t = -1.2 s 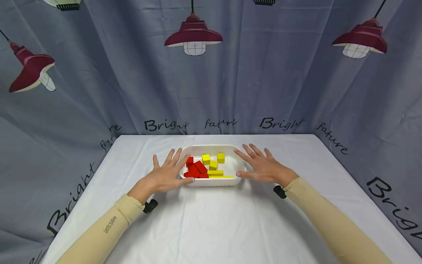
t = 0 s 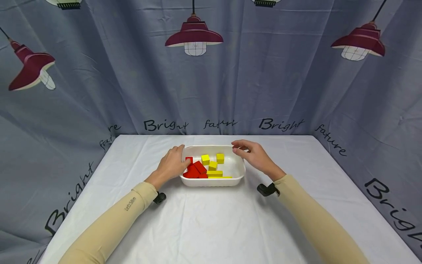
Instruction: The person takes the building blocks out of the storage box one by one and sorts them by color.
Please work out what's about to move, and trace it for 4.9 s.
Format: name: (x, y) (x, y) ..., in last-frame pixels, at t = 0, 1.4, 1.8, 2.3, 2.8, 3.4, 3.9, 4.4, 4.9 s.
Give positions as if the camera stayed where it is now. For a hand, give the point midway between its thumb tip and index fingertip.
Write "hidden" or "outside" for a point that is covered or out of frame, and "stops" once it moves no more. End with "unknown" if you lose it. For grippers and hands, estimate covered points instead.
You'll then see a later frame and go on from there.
right hand: (237, 147) (225, 141) (223, 145) (224, 153) (225, 158) (224, 158) (228, 160) (224, 161) (223, 161)

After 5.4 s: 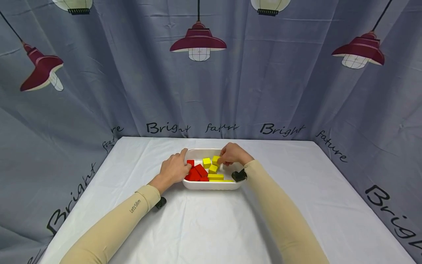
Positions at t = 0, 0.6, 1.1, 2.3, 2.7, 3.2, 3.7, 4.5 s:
yellow cube block: (217, 161) (219, 154) (226, 148) (250, 149) (250, 153) (248, 157) stops
right hand: (224, 163) (226, 155) (233, 149) (258, 149) (258, 152) (256, 156) stops

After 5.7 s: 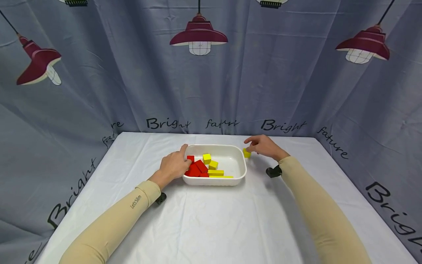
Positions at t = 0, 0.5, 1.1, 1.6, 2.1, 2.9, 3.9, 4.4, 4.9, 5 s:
short yellow rectangular block: (216, 173) (216, 173) (216, 173) (216, 173) (216, 173) (216, 173) (217, 172) (217, 169) (219, 162) (220, 160)
right hand: (250, 147) (243, 149) (234, 153) (227, 159) (222, 166) (223, 172) (226, 173) (226, 169) (229, 161) (230, 159)

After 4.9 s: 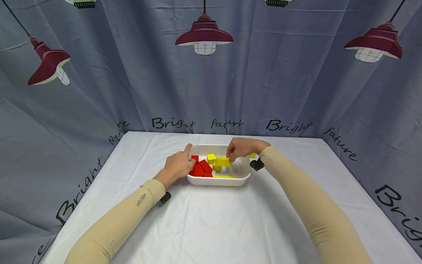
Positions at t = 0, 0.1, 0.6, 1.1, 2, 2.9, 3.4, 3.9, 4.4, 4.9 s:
short yellow rectangular block: (224, 162) (225, 160) (233, 150) (244, 144) (260, 145) (264, 153) stops
right hand: (233, 161) (235, 160) (243, 151) (254, 145) (270, 147) (274, 155) (272, 156) (262, 151) (252, 147) (242, 148)

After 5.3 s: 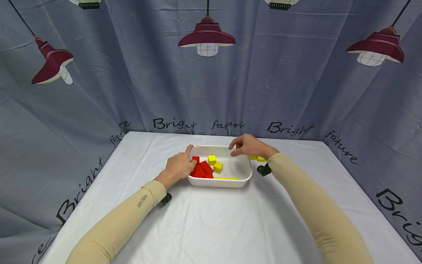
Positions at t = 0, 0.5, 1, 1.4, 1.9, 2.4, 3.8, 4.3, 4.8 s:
long yellow rectangular block: (226, 178) (226, 178) (226, 178) (226, 178) (226, 179) (225, 175) (227, 167) (237, 158) (252, 151)
right hand: (236, 153) (228, 157) (228, 165) (233, 176) (233, 178) (232, 175) (235, 168) (245, 160) (260, 154)

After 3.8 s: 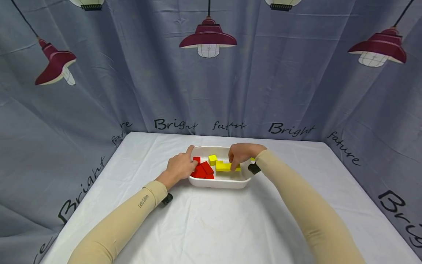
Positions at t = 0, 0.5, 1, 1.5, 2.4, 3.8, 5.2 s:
long yellow rectangular block: (228, 167) (238, 159) (252, 152) (267, 155) (270, 165) (265, 162) (265, 162)
right hand: (236, 169) (246, 161) (261, 155) (275, 159) (278, 166) (268, 156) (236, 158)

